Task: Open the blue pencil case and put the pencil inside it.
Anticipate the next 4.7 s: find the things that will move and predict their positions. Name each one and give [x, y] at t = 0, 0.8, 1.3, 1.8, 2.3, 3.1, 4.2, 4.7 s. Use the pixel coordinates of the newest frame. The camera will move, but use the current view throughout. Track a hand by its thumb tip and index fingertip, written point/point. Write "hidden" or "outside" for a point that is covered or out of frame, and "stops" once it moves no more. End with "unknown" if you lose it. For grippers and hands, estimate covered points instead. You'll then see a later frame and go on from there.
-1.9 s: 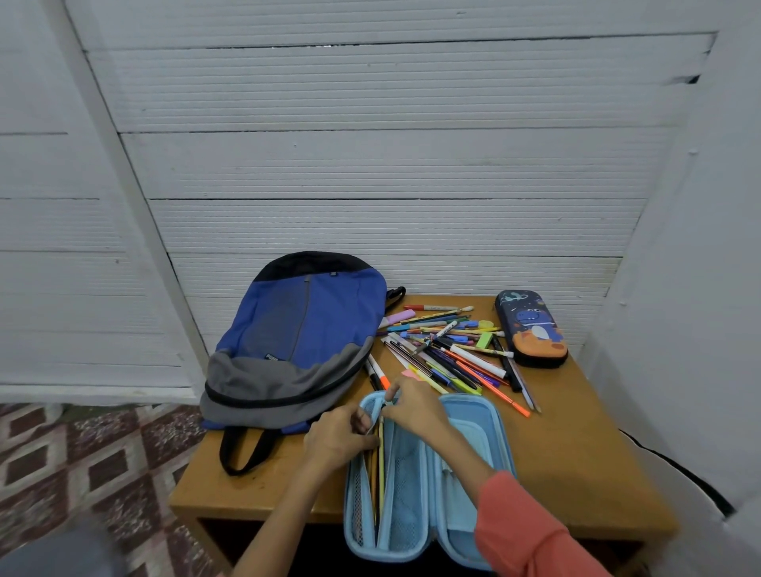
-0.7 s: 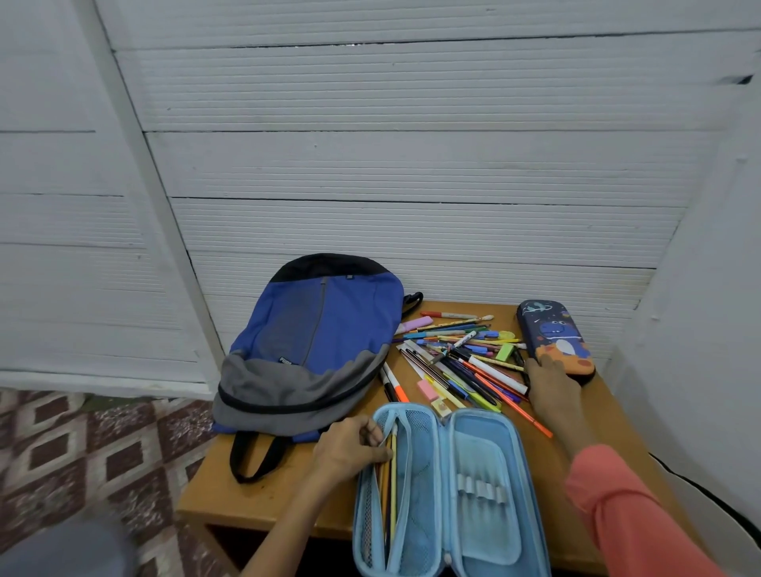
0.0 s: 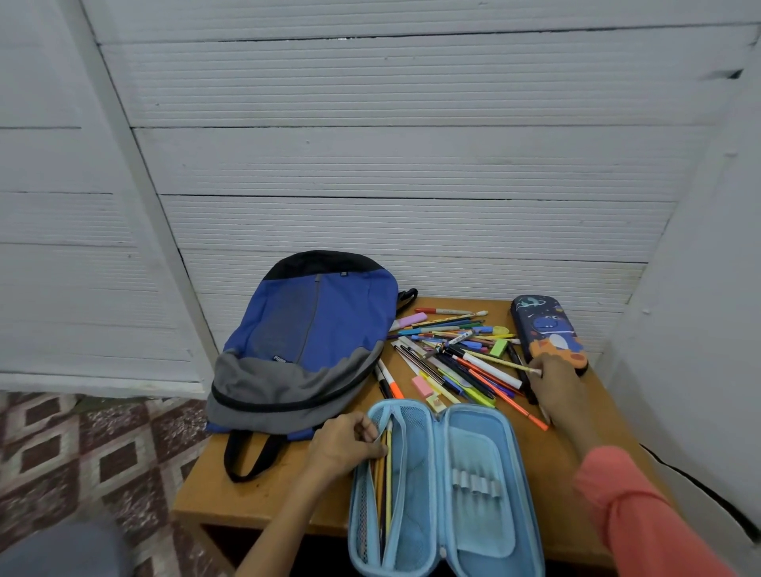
yellow patterned pencil: [504, 362] [439, 378] [387, 482] stops
left hand: [388, 450]/[376, 439] [387, 449]/[373, 442] [383, 445]/[372, 440] [385, 425]/[371, 435] [380, 424]/[371, 433] [387, 434]/[374, 436] [391, 443]/[376, 439] [393, 443]/[376, 438]
right hand: [536, 371]/[532, 367] [471, 314]/[468, 315] [384, 406]/[388, 406] [383, 430]/[391, 411] [390, 431]/[400, 415] [397, 425]/[402, 425] [393, 434]/[400, 416] [395, 423]/[402, 429]

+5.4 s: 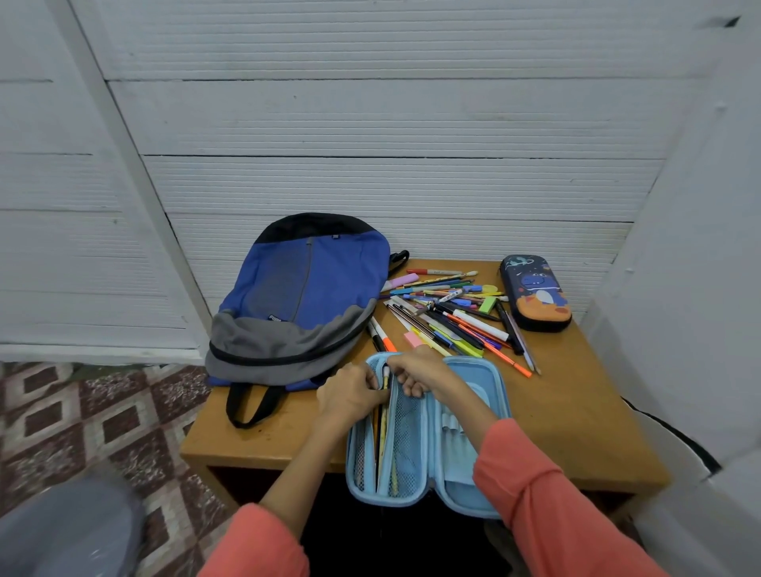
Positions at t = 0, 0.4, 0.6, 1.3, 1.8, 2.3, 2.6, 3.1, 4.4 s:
yellow patterned pencil: hidden hidden hidden hidden hidden [468, 295] [478, 279] [405, 337] [381, 422]
left hand: [387, 390]/[373, 388] [392, 386]/[372, 390] [379, 382]/[372, 384] [376, 383]/[369, 383] [378, 383]/[371, 382] [378, 381]/[371, 384] [377, 382]/[368, 382] [377, 375]/[366, 382] [376, 368]/[374, 375]
right hand: [391, 375]/[393, 377] [394, 363]/[398, 367] [443, 323]/[444, 327] [517, 299]/[507, 293] [510, 299]/[499, 290] [507, 307]/[506, 298] [496, 280]/[495, 275] [425, 288]/[427, 282] [377, 370]/[385, 356]

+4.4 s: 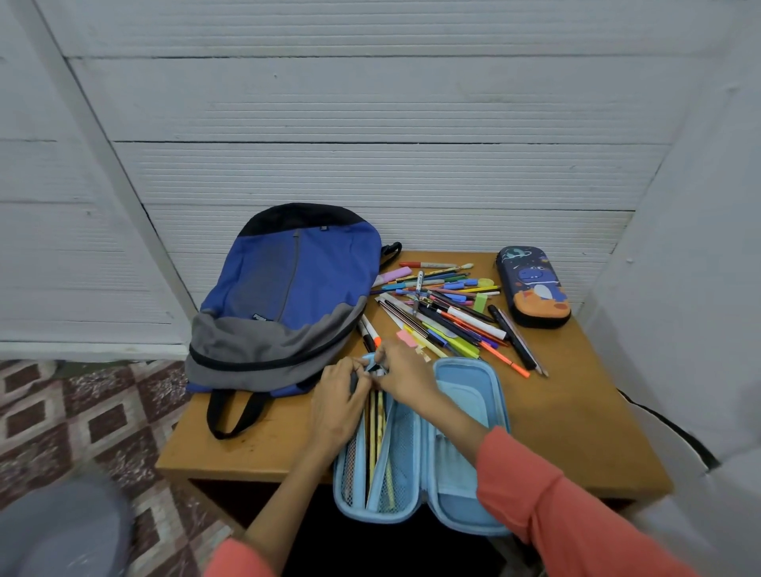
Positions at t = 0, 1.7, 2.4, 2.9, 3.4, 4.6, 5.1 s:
yellow patterned pencil: [442, 271] [438, 267] [449, 259] [373, 406] [373, 432] stops
right hand: [368, 373]/[376, 358] [486, 275]/[481, 272] [476, 217]/[480, 220] [366, 349]/[373, 339] [370, 370]/[374, 356] [376, 376]/[381, 369] [373, 432]/[391, 427]

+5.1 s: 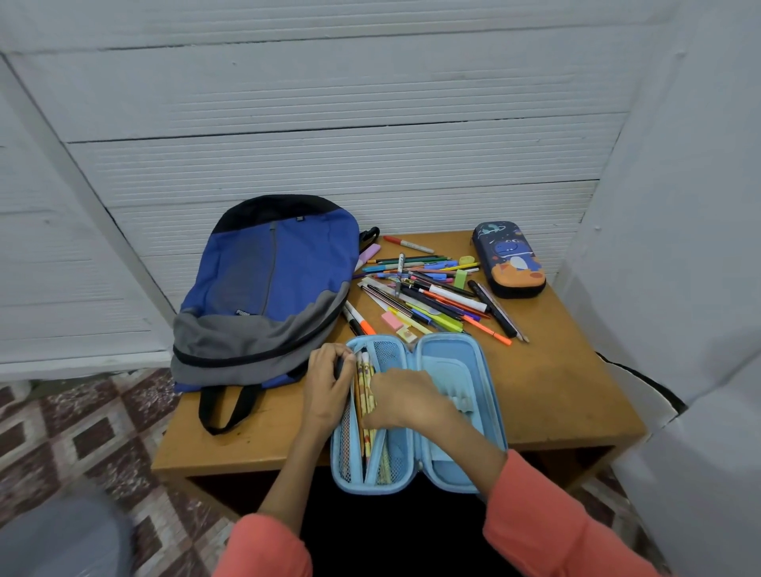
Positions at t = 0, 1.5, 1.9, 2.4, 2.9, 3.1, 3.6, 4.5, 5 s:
green and black striped pencil: hidden hidden hidden [438, 283] [441, 283] [438, 256] [372, 349] [373, 396] [373, 399]
right hand: [366, 410]/[383, 403] [471, 291]/[464, 292] [473, 307]/[473, 301] [470, 297]/[460, 298] [464, 295]/[466, 297] [436, 284]/[441, 278] [370, 374]/[372, 290] [378, 362]/[366, 359] [369, 353]/[364, 350]

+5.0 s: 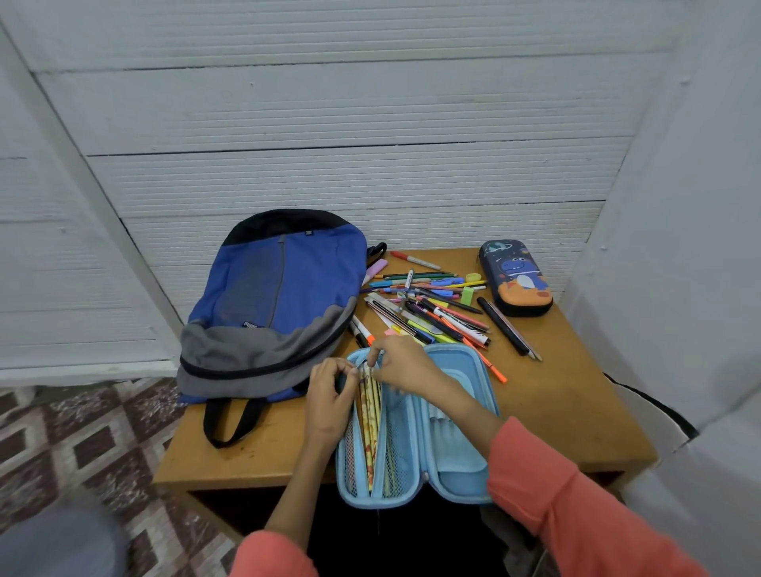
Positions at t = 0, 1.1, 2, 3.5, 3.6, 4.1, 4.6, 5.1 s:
red pencil: [459, 316] [450, 303] [374, 375] [370, 422] stops
dark pencil: hidden hidden hidden hidden hidden hidden [449, 314] [451, 293]
right hand: [375, 369]/[371, 365] [475, 316]/[474, 316] [371, 391]/[358, 326] [452, 315]/[441, 314] [473, 311]/[467, 313] [470, 321]/[459, 325] [477, 328]/[467, 329] [470, 285]/[475, 277]

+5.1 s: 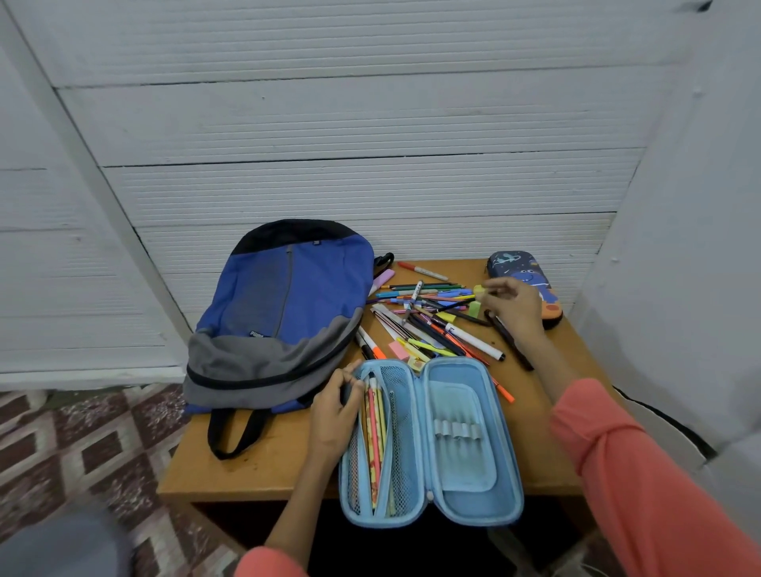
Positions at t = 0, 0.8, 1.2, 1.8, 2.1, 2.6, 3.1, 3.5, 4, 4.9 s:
dark pencil: [458, 306] [382, 406] [383, 423] [384, 425] hidden hidden hidden hidden hidden hidden
olive gold pencil: hidden hidden hidden hidden hidden hidden [449, 322] [451, 301] [386, 362] [381, 422]
right hand: [478, 298]/[482, 289] [369, 376]/[371, 354] [372, 382]/[372, 372] [427, 332]/[412, 330] [479, 374]/[491, 363] [478, 340]/[476, 339] [476, 331]/[468, 332] [467, 297]/[469, 294] [390, 316]/[389, 313] [373, 366]/[377, 366]

